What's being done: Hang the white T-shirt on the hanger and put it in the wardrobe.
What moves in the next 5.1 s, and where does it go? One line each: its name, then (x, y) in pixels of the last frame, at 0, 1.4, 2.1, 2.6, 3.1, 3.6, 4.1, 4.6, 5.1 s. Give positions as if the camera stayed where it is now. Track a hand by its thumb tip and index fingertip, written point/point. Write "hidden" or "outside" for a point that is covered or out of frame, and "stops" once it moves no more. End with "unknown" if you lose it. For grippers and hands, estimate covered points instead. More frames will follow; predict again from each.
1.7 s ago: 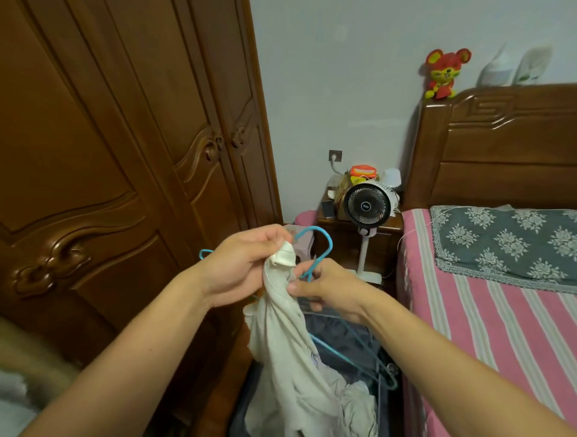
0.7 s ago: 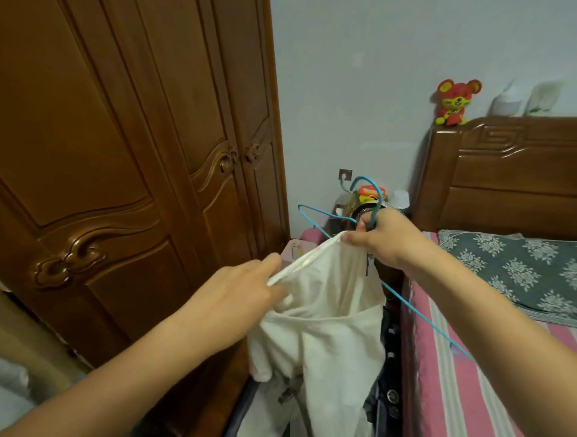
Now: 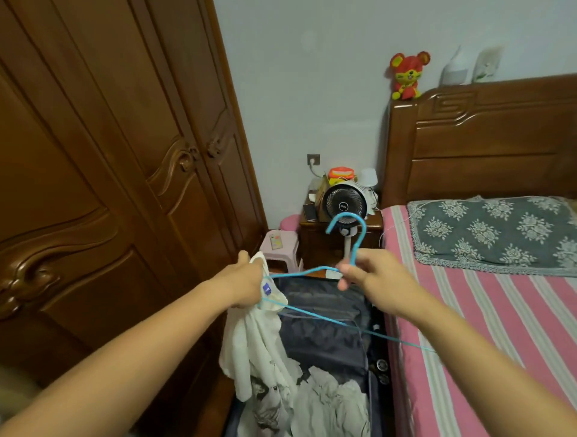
blue wire hanger: (343, 293) (227, 258) (223, 238) (72, 263) outside outside outside outside outside
white T-shirt with cartoon faces print: (257, 351) (260, 339) (249, 330) (159, 362) outside outside outside outside outside
left hand: (245, 286)/(250, 271) (209, 254)/(214, 251) (177, 270)/(185, 254) (49, 263)/(40, 292) outside outside outside outside outside
right hand: (341, 266)/(341, 279) (344, 240)/(331, 243) (254, 220)/(263, 232) (187, 271)/(182, 268) outside outside outside outside outside

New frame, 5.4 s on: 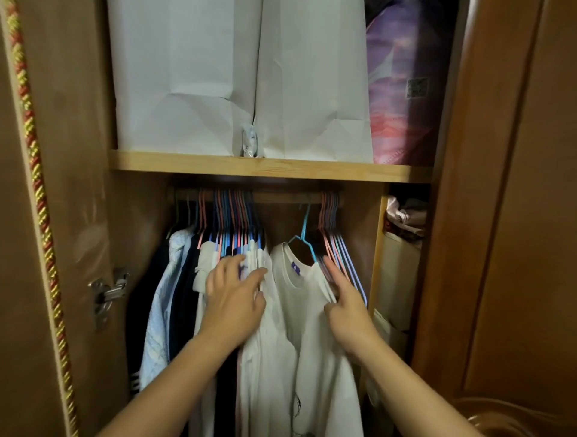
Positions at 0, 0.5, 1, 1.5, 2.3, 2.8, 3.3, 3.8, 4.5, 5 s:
blue wire hanger: (303, 241) (287, 227) (274, 238) (256, 239) (256, 239) hidden hidden hidden hidden hidden
white T-shirt with cartoon faces print: (317, 351) (297, 328) (288, 361) (277, 360) (277, 360) hidden hidden hidden hidden hidden
pink wire hanger: hidden hidden (321, 262) (323, 253) (310, 264) outside hidden hidden hidden hidden
left hand: (260, 290)/(266, 268) (264, 294)/(256, 260) (256, 282)/(252, 258) (254, 293)/(260, 266) (251, 283)/(251, 266) outside unknown
right hand: (330, 308)/(318, 260) (301, 266)/(287, 247) (274, 298)/(276, 268) (347, 295)/(343, 278) (335, 303)/(341, 294) unknown

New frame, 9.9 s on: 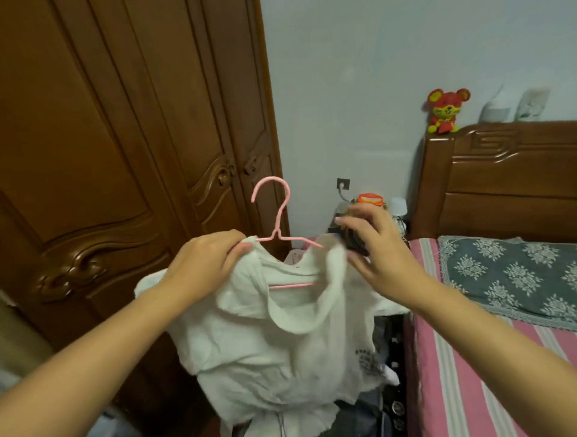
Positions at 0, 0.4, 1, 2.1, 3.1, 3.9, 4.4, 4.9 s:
white T-shirt with dark print: (279, 338) (301, 345) (295, 340) (30, 400) outside outside outside outside
pink wire hanger: (279, 257) (291, 246) (267, 243) outside outside outside outside outside
left hand: (249, 242)/(246, 250) (261, 248)/(252, 236) (227, 242)/(219, 254) outside outside outside outside outside
right hand: (344, 251)/(337, 228) (320, 228)/(334, 234) (345, 210)/(356, 228) (128, 268)/(129, 263) outside outside outside outside

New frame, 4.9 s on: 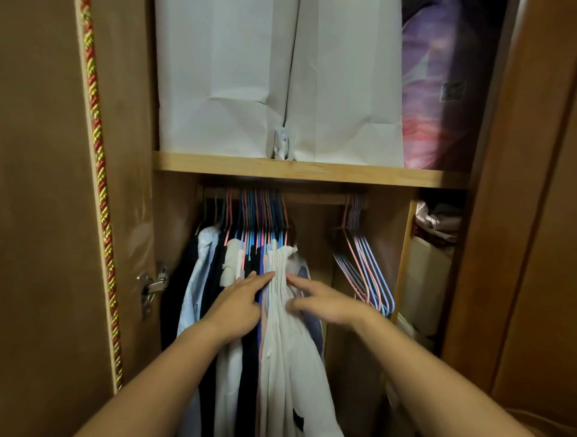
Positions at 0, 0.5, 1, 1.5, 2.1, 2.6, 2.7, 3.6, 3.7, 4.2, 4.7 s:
white T-shirt with dark print: (305, 360) (315, 377) (315, 377) hidden hidden hidden hidden hidden hidden hidden hidden
pale pink wire hanger: (354, 261) (347, 242) (371, 316) hidden hidden hidden hidden hidden hidden hidden hidden
left hand: (251, 302)/(272, 265) (262, 302)/(276, 264) (298, 326)/(305, 293) outside outside outside outside unknown
right hand: (288, 304)/(280, 269) (363, 271)/(362, 259) (400, 369)/(395, 358) unknown

